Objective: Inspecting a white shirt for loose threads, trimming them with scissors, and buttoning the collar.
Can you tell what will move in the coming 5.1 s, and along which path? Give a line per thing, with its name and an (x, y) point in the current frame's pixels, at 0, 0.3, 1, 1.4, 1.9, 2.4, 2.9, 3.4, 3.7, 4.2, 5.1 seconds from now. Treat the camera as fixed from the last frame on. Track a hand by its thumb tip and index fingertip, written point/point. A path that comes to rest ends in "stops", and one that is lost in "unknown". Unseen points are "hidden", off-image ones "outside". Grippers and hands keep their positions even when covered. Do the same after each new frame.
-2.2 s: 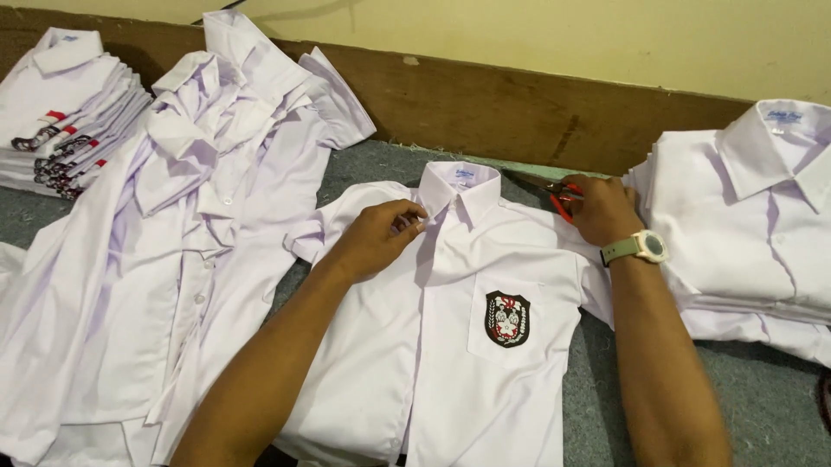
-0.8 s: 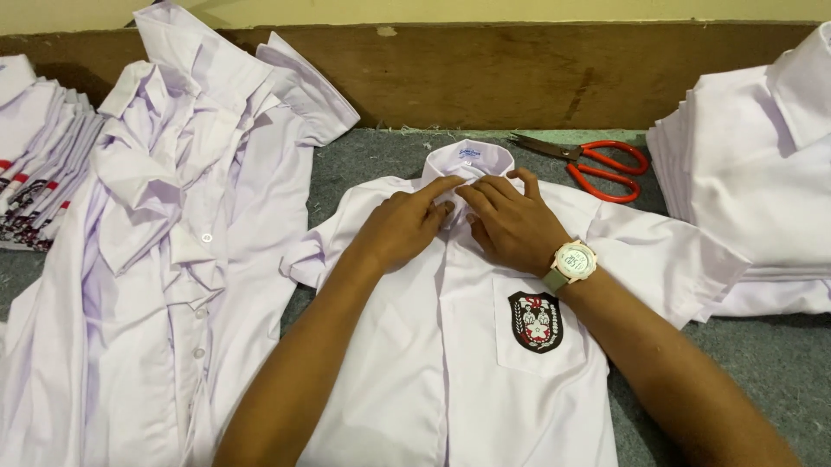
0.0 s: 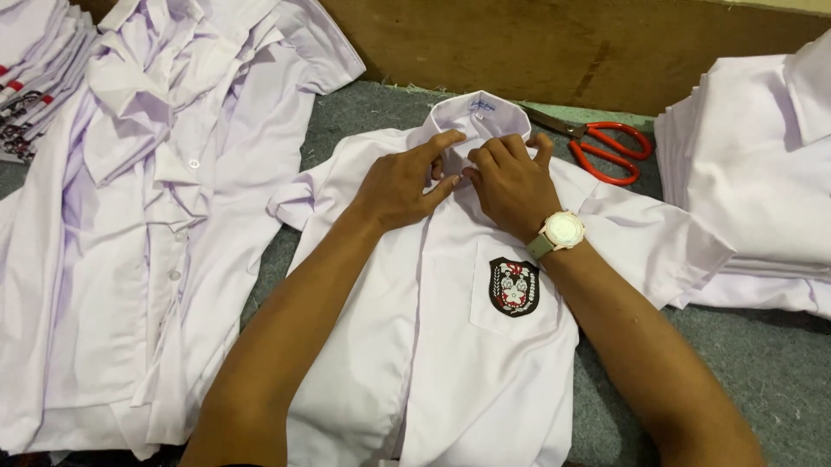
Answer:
left hand: (453, 180)/(458, 138) (437, 169)/(435, 134) (448, 212)/(438, 200) (439, 217)/(443, 182) (437, 208)/(446, 176) (438, 206)/(456, 177) (434, 215)/(450, 204) (443, 220)/(444, 209) (448, 211)/(444, 209) (452, 218)/(455, 203) (457, 213)/(455, 195)
right hand: (469, 165)/(474, 156) (466, 164)/(471, 145) (497, 196)/(487, 185) (484, 208)/(480, 194) (525, 168)/(527, 168) (447, 211)/(464, 216) (490, 214)/(483, 212) (472, 216)/(472, 220) (476, 195)/(482, 197) (473, 206)/(468, 208) (478, 212)/(466, 202)

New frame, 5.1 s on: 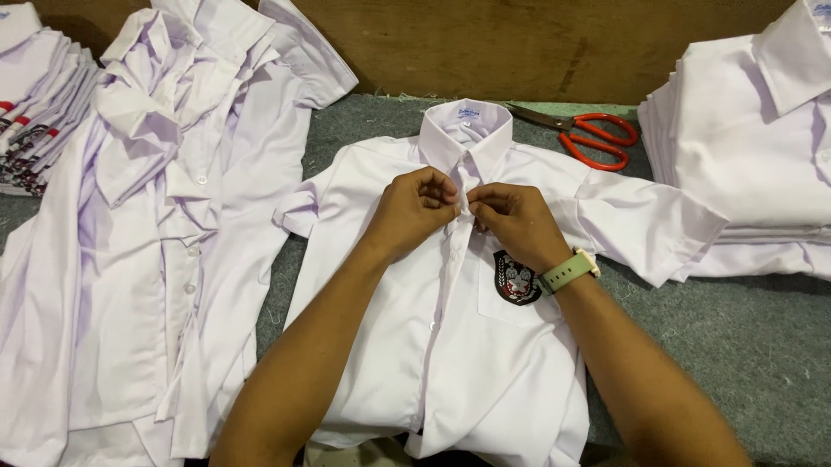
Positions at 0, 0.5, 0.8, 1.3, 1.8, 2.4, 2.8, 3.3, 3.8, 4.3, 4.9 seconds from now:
left hand: (458, 212)/(455, 196) (454, 203)/(456, 197) (452, 199)/(454, 195) (450, 200)/(452, 195) (449, 200)/(437, 184) (450, 212)/(444, 182) (449, 218)/(444, 185) (451, 236)/(431, 254) (452, 243)/(434, 260) (464, 276)/(448, 291) (451, 343)/(458, 348)
right hand: (478, 210)/(466, 201) (463, 217)/(462, 204) (460, 218)/(462, 201) (460, 218)/(463, 204) (459, 221)/(464, 204) (463, 214)/(459, 202) (465, 212)/(458, 200) (453, 171)/(463, 150) (446, 150)/(457, 144) (451, 121)/(473, 141) (449, 114)/(473, 135)

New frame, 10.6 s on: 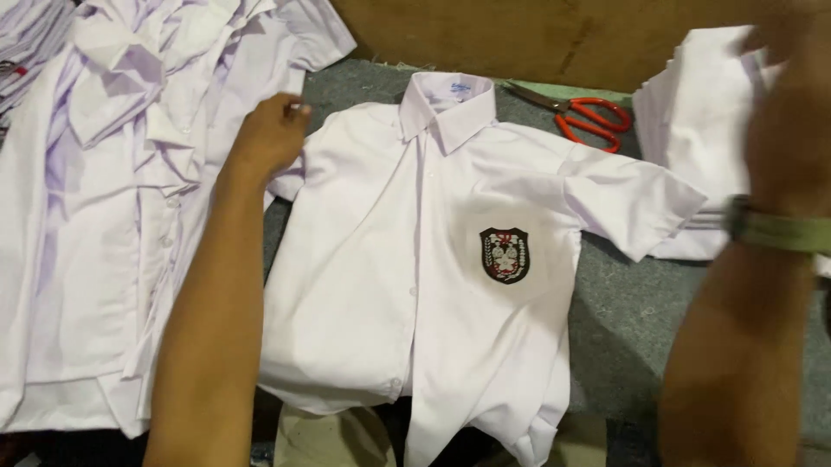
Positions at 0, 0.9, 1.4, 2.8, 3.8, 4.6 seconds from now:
left hand: (307, 115)/(303, 104) (276, 98)/(274, 57) (368, 99)/(370, 87) (426, 157)/(422, 117) (417, 140)/(428, 136) (418, 165)/(427, 140)

